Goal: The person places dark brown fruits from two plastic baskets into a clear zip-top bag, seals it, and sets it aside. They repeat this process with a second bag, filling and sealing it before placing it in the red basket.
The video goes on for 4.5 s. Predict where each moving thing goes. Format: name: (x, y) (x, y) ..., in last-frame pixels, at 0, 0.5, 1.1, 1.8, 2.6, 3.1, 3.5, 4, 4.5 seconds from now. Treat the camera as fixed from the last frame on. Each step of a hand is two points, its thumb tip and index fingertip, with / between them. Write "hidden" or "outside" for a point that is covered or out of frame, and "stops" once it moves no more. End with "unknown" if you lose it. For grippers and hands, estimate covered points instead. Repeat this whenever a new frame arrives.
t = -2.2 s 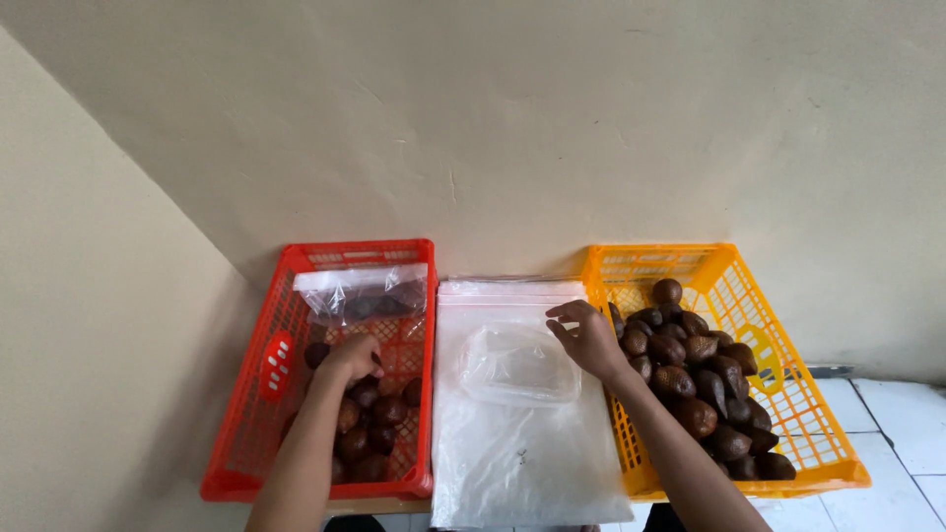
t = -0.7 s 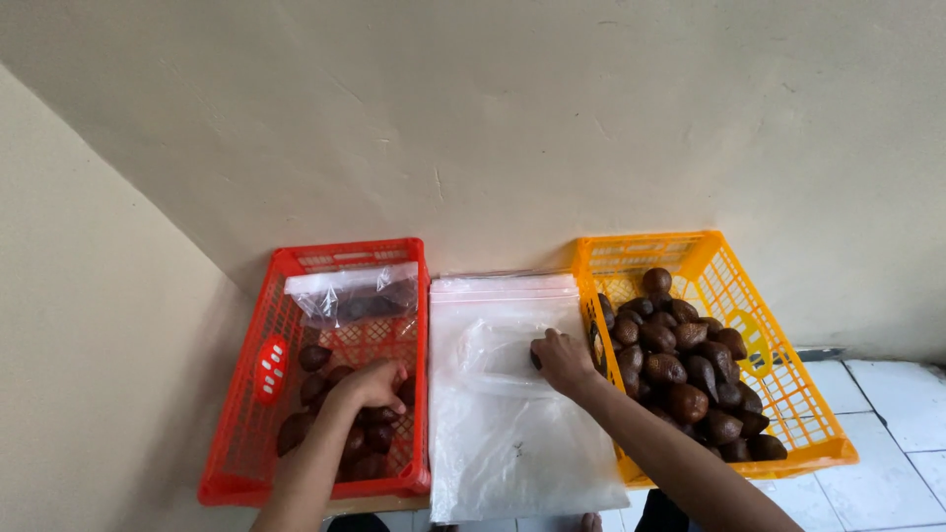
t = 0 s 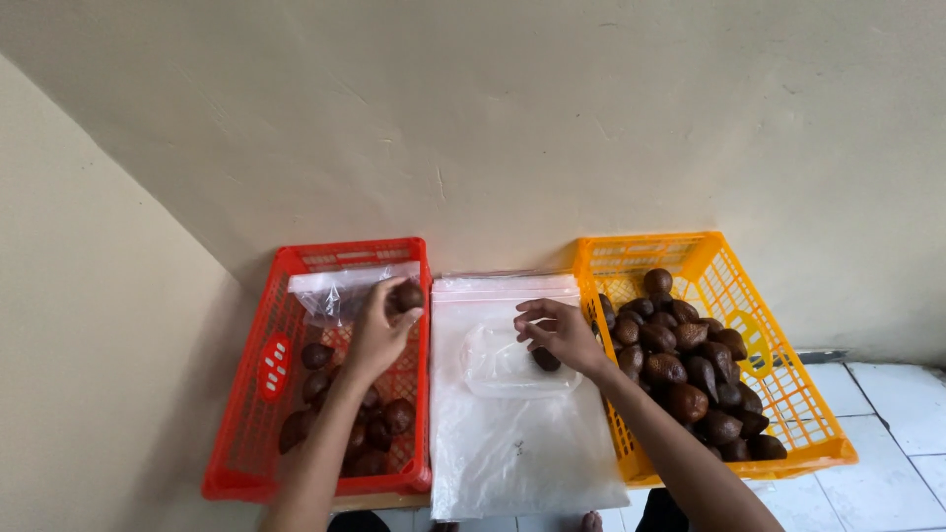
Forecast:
dark brown fruit: (405, 297) (517, 321) (534, 368) (537, 367) (540, 376) stops
dark brown fruit: hidden hidden hidden (383, 350) (517, 341) (514, 366) (515, 367) stops
dark brown fruit: hidden hidden hidden hidden hidden hidden hidden (400, 318) (516, 330)
left hand: (423, 314)/(405, 281) (513, 349)/(512, 305) (409, 426)/(403, 388) (390, 364)/(385, 336) (508, 363)/(514, 317) (381, 398)/(384, 369) (363, 411)/(374, 389) (403, 322)/(407, 298) (517, 321)/(512, 313)
right hand: (520, 329)/(517, 310) (521, 329)/(518, 316) (530, 375)/(535, 364) (535, 358)/(537, 346) (519, 352)/(523, 329) (536, 367)/(506, 360) (531, 362)/(517, 365) (521, 355)/(516, 337) (513, 353)/(523, 315)

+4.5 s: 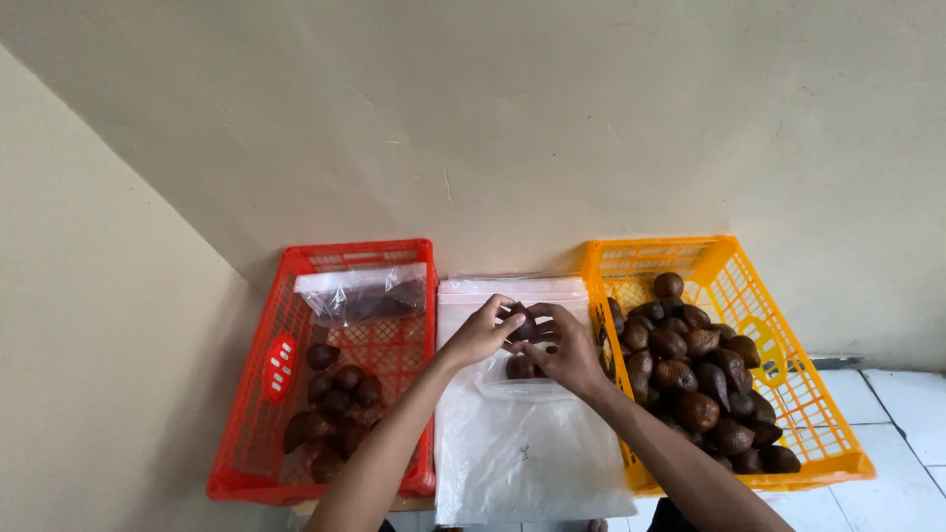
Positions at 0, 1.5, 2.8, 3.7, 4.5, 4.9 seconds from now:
clear zip-top bag: (525, 369) (532, 359) (527, 343) (529, 327) (538, 348) (538, 346)
dark brown fruit: (541, 369) (558, 362) (550, 362) (550, 352) (556, 367) hidden
dark brown fruit: (519, 324) (502, 361) (486, 360) (487, 350) (500, 371) (499, 364)
left hand: (520, 315)/(515, 307) (472, 356)/(468, 337) (455, 328)/(453, 322) (467, 306)/(459, 291) (468, 319)/(470, 315) (464, 325)/(465, 303)
right hand: (516, 347)/(526, 309) (589, 370)/(590, 357) (599, 324)/(592, 327) (604, 313)/(607, 298) (632, 330)/(633, 323) (636, 335)/(637, 324)

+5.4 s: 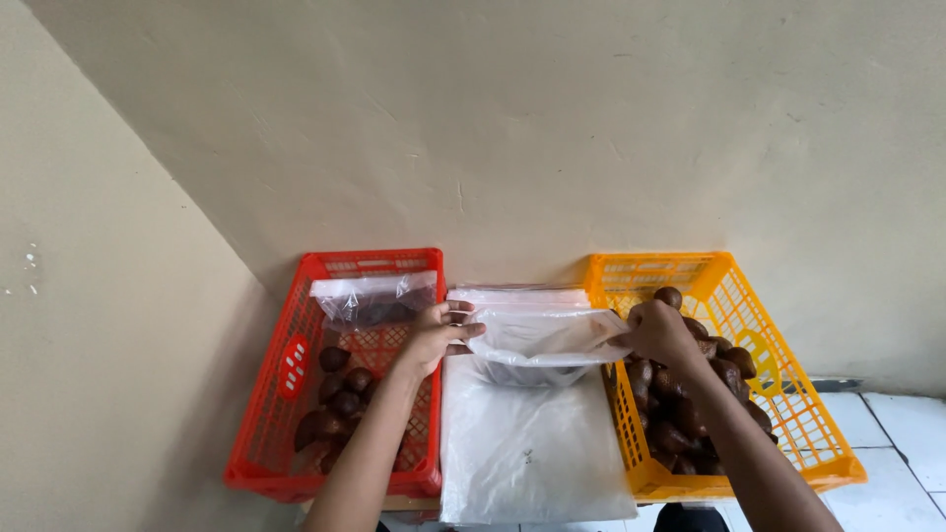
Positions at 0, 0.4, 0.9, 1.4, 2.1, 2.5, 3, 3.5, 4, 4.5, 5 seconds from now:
clear zip-top bag: (541, 347) (544, 349) (541, 350) (540, 352) (544, 340) (537, 341) (542, 339) (543, 328) (538, 332) (543, 336) (551, 337)
dark brown fruit: (531, 375) (531, 379) (531, 382) (530, 379) (527, 383) (523, 377) (528, 379) (530, 373) (526, 376) (528, 379) (540, 393)
dark brown fruit: (503, 372) (503, 375) (503, 379) (502, 374) (497, 381) (495, 375) (499, 379) (501, 372) (498, 379) (498, 380) (509, 393)
left hand: (486, 329)/(472, 308) (484, 324)/(468, 306) (480, 324)/(473, 305) (471, 331)/(465, 317) (460, 312)/(463, 315) (450, 311)/(454, 297) (473, 313)/(475, 304) (479, 298)/(470, 293) (451, 296)/(458, 289) (459, 309)/(468, 296) (459, 292)/(466, 285)
right hand: (618, 341)/(634, 335) (633, 325)/(605, 339) (610, 330)/(609, 324) (625, 333)/(625, 335) (643, 320)/(622, 303) (630, 311)/(629, 298) (634, 320)/(624, 317) (639, 315)/(631, 298) (656, 302)/(649, 288) (651, 317)/(630, 311) (677, 299)/(657, 286)

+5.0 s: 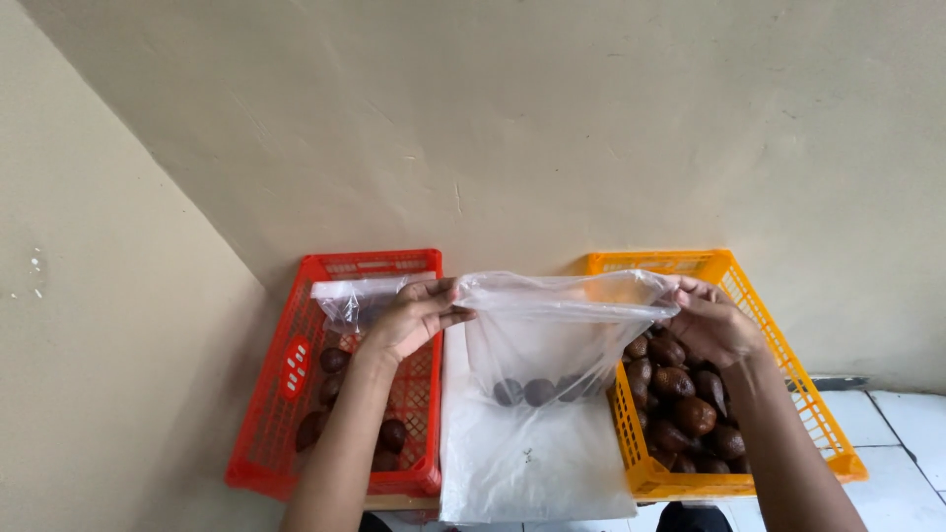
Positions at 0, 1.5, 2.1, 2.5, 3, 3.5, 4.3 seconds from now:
clear zip-top bag: (550, 335) (558, 332) (551, 326) (551, 334) (552, 310) (555, 305) (554, 321)
dark brown fruit: (540, 392) (541, 397) (536, 386) (534, 393) (537, 381) (535, 344) hidden
dark brown fruit: (508, 392) (509, 395) (507, 391) (505, 397) (508, 385) (510, 342) hidden
left hand: (458, 292)/(464, 284) (456, 277)/(463, 272) (448, 268)/(460, 259) (469, 274)/(465, 269) (450, 233)/(465, 232) (458, 305)/(463, 273) (497, 287)/(470, 266)
right hand: (677, 296)/(657, 284) (701, 295)/(671, 274) (693, 272)/(684, 264) (695, 282)/(682, 261) (678, 237)/(663, 223) (675, 269)/(673, 267) (554, 323)/(572, 294)

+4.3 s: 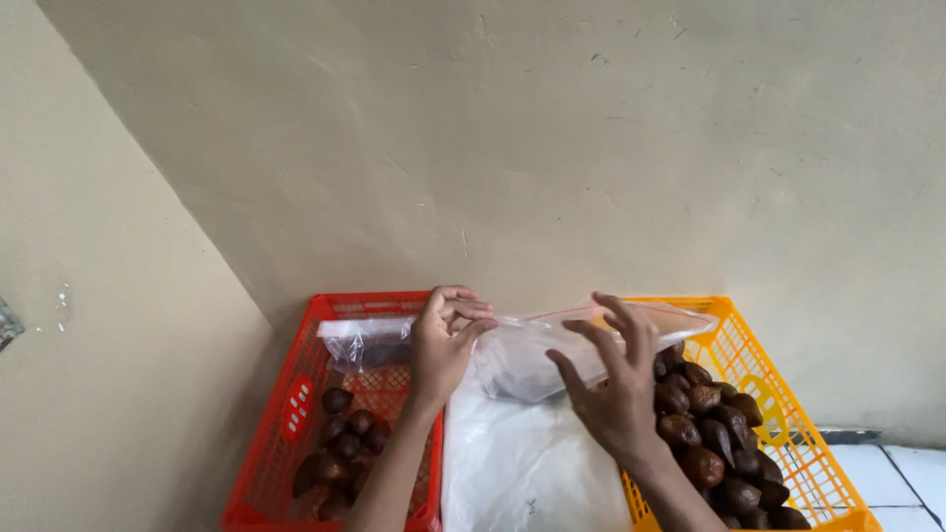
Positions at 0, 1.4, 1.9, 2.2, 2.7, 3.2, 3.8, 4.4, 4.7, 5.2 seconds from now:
clear zip-top bag: (550, 350) (562, 359) (556, 362) (546, 364) (549, 365) (555, 366) (566, 367) (546, 364) (539, 357) (527, 356)
left hand: (497, 318)/(473, 299) (535, 341)/(530, 343) (545, 349)/(541, 337) (521, 333)/(524, 344) (524, 330)/(527, 348) (536, 336)/(539, 349) (560, 344)/(574, 350) (594, 339)/(592, 354) (588, 344)/(593, 350) (623, 365)/(614, 349)
right hand: (550, 351)/(566, 324) (551, 347)/(547, 346) (550, 341)/(546, 341) (557, 340)/(554, 341) (568, 343)/(569, 338) (574, 347)/(574, 341) (601, 346)/(602, 349) (611, 349)/(613, 351) (627, 351)/(626, 350) (632, 360)/(631, 355)

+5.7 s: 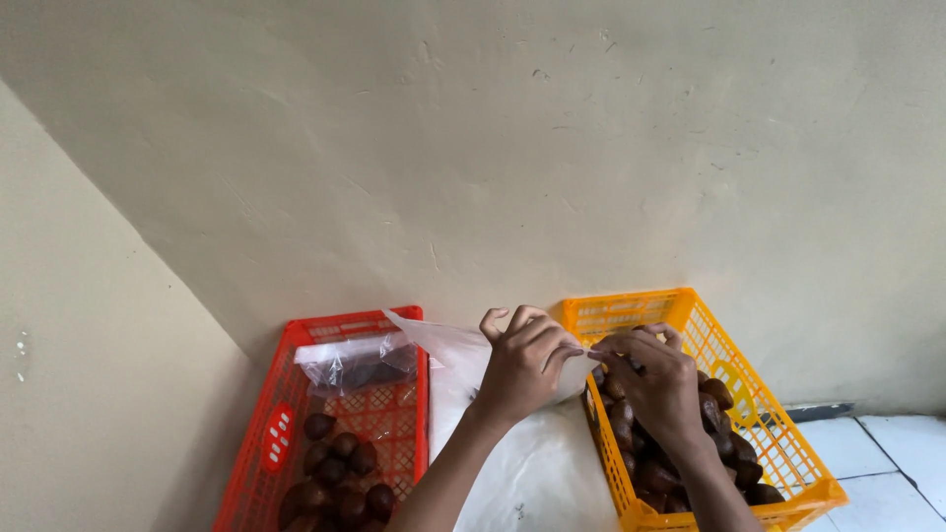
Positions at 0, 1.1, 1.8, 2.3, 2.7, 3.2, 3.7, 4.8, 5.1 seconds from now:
clear zip-top bag: (495, 362) (524, 369) (524, 371) (524, 373) (527, 372) (533, 375) (535, 377) (539, 378) (543, 376)
left hand: (577, 344)/(569, 354) (554, 341)/(546, 342) (543, 340)/(535, 341) (544, 340)/(535, 344) (540, 345)/(528, 337) (535, 346)/(522, 336) (527, 347)/(514, 341) (515, 364)/(496, 333) (516, 359)/(510, 354)
right hand: (595, 357)/(597, 356) (575, 340)/(571, 341) (563, 348)/(563, 334) (558, 337)/(561, 340) (562, 337)/(562, 335) (556, 339)/(554, 338) (547, 341)/(548, 341) (527, 350)/(524, 351) (518, 358)/(517, 356)

